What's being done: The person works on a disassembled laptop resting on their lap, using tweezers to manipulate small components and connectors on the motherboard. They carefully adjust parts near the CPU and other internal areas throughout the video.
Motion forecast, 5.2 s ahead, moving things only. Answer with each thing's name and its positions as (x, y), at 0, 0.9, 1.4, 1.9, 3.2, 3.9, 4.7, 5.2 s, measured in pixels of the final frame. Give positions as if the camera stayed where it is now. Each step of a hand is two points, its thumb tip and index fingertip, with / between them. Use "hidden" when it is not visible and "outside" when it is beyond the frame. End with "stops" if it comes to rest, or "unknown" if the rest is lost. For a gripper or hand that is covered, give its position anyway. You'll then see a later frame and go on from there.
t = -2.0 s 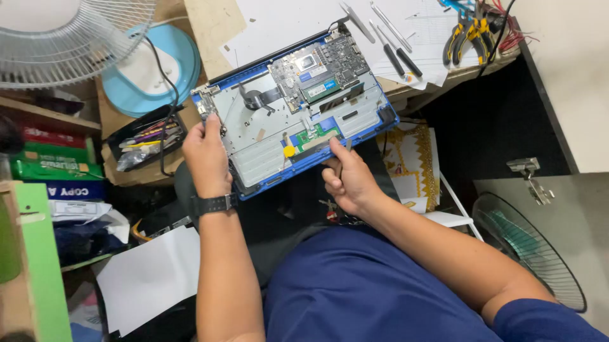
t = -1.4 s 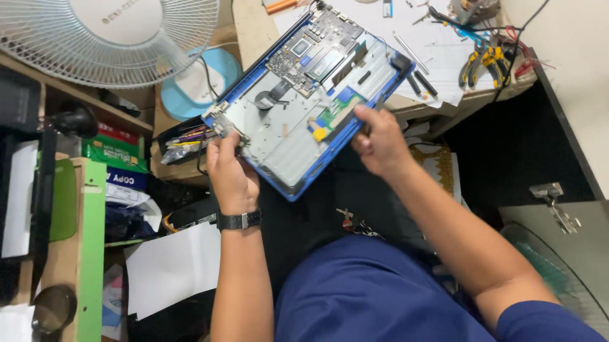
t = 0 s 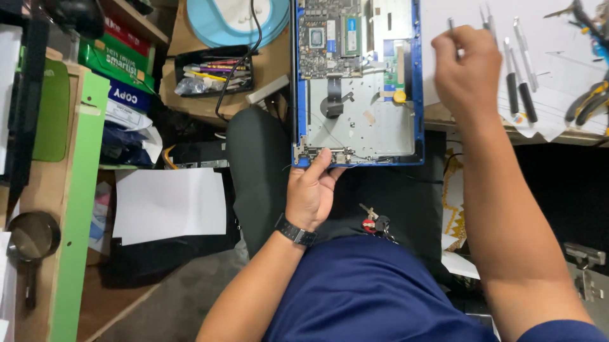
open blue laptop: (358, 76) (366, 108) stops
metal tweezers: (454, 40) (386, 158) (392, 152) (390, 152) (370, 192) (364, 191) (383, 175) (387, 167)
left hand: (325, 152)/(326, 139) (283, 160)/(275, 142) (333, 152)/(334, 147) (355, 151)/(350, 150) (353, 150)/(345, 149) stops
right hand: (446, 46)/(440, 48) (370, 159)/(377, 150) (376, 157)/(383, 147) (377, 157)/(385, 148) (360, 178)/(368, 180) (357, 179)/(362, 182) (370, 170)/(378, 170) (371, 165)/(381, 165)

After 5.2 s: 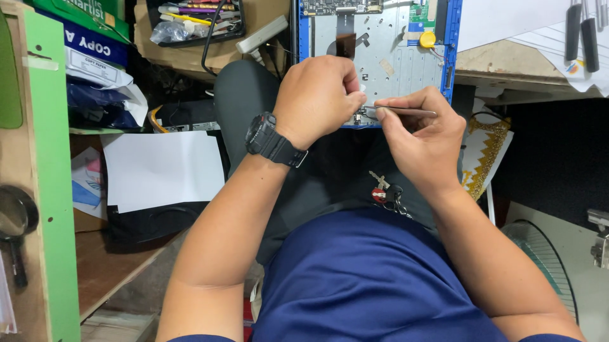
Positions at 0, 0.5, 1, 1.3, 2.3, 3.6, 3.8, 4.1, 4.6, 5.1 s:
metal tweezers: (402, 111) (385, 132) (394, 114) (399, 96) (401, 90) (400, 100) (398, 110) (390, 120) stops
right hand: (382, 110)/(394, 109) (375, 121)/(381, 120) (378, 111)/(388, 108) (382, 101)/(394, 95) (382, 96)/(395, 90) (383, 103)/(396, 97) (382, 110)/(395, 105) (376, 115)/(385, 111) stops

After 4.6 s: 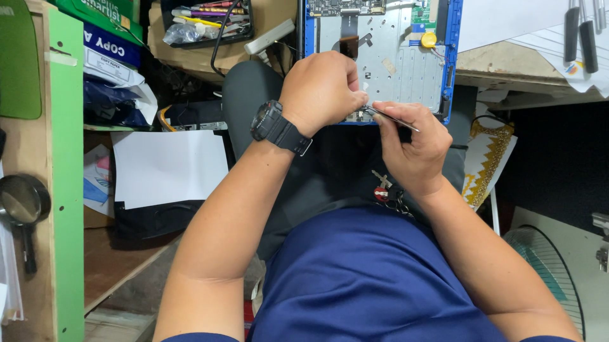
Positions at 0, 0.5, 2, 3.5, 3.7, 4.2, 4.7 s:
metal tweezers: (392, 118) (395, 115) (388, 108) (462, 116) (443, 114) (436, 114) (411, 118)
right hand: (379, 112)/(388, 109) (382, 110)/(389, 107) (378, 104)/(379, 99) (444, 118)/(458, 106) (431, 119)/(437, 108) (424, 119)/(429, 110) (400, 121)/(400, 112)

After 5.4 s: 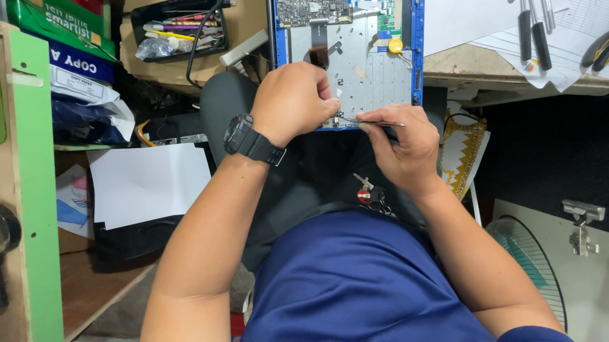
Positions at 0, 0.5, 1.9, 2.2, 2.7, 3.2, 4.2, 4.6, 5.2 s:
metal tweezers: (374, 122) (371, 123) (363, 119) (363, 113) (362, 111) stops
right hand: (365, 123)/(367, 117) (363, 123)/(365, 118) (350, 116)/(354, 111) (351, 111)/(356, 105) (353, 111)/(355, 104) (350, 109)/(359, 104) (350, 109)/(357, 103) (349, 109)/(356, 104) (348, 110)/(352, 106)

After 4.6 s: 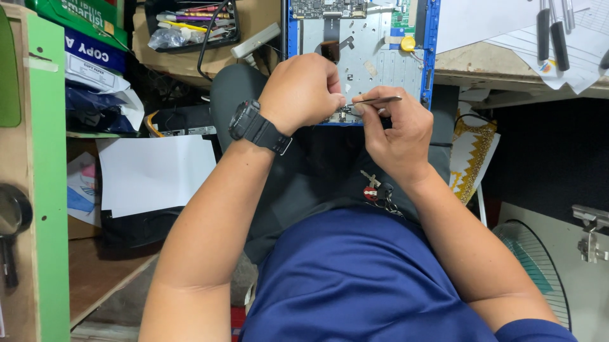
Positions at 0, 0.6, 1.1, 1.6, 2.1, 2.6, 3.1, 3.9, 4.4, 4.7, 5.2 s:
metal tweezers: (373, 101) (371, 102) (369, 102) (369, 105) (368, 105) (369, 106) (369, 106) (380, 101) (405, 84) (374, 97) (364, 83)
left hand: (340, 99)/(331, 96) (335, 98)/(330, 97) (335, 95)/(329, 96) (334, 96)/(328, 96) (335, 97)/(329, 96) (336, 97)/(330, 96) (337, 97)/(332, 97) (339, 101)/(332, 99) (310, 85)/(308, 85) (286, 98)/(265, 78) (300, 99)/(294, 85)
right hand: (361, 102)/(368, 96) (359, 103)/(364, 99) (360, 102)/(362, 97) (360, 104)/(361, 98) (361, 104)/(360, 98) (359, 105)/(360, 98) (357, 105)/(358, 98) (363, 100)/(371, 90) (412, 83)/(410, 75) (359, 102)/(363, 102) (351, 98)/(356, 98)

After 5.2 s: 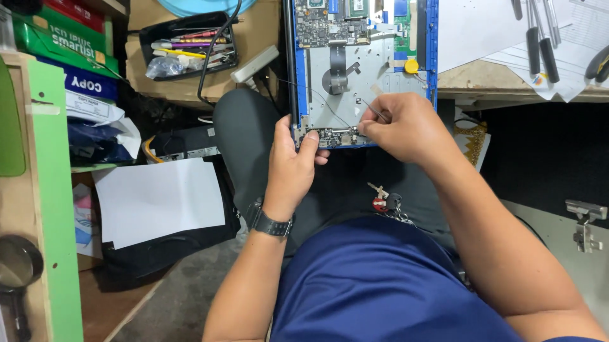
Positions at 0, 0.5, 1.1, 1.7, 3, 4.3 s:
open blue laptop: (362, 66) (363, 68) (364, 65) (361, 53) (353, 41) (364, 37)
metal tweezers: (377, 112) (375, 113) (416, 103) (448, 78) (527, 51) outside
left hand: (314, 131)/(305, 114) (314, 131)/(302, 113) (314, 131)/(308, 117) (338, 150)/(332, 128) (372, 168)/(370, 153) (363, 138)/(360, 124)
right hand: (364, 127)/(369, 126) (363, 128)/(369, 127) (390, 107)/(393, 101) (432, 91)/(426, 86) (488, 43)/(487, 34) outside

